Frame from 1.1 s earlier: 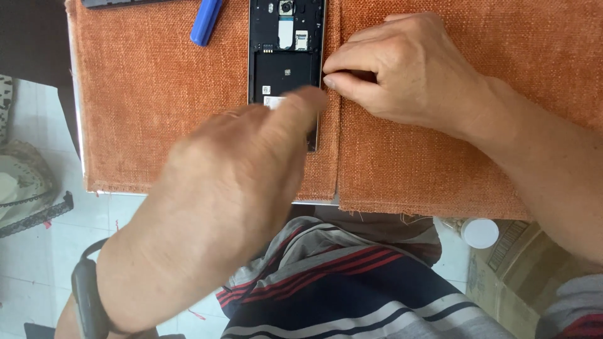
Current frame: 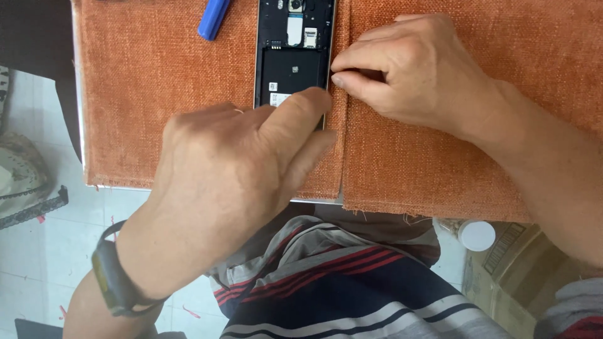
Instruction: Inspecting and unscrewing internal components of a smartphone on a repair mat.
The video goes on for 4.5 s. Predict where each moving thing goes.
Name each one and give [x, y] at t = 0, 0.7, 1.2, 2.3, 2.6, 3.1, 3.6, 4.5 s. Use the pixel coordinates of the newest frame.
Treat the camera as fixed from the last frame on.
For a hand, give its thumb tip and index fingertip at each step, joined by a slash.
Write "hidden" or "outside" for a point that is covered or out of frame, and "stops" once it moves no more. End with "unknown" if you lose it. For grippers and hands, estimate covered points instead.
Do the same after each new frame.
left hand: [330, 119]/[319, 110] [308, 144]/[327, 124] [312, 136]/[323, 95] [331, 127]/[334, 101] [293, 154]/[344, 141] [302, 134]/[333, 120] [335, 129]/[313, 124] [331, 116]/[329, 100]

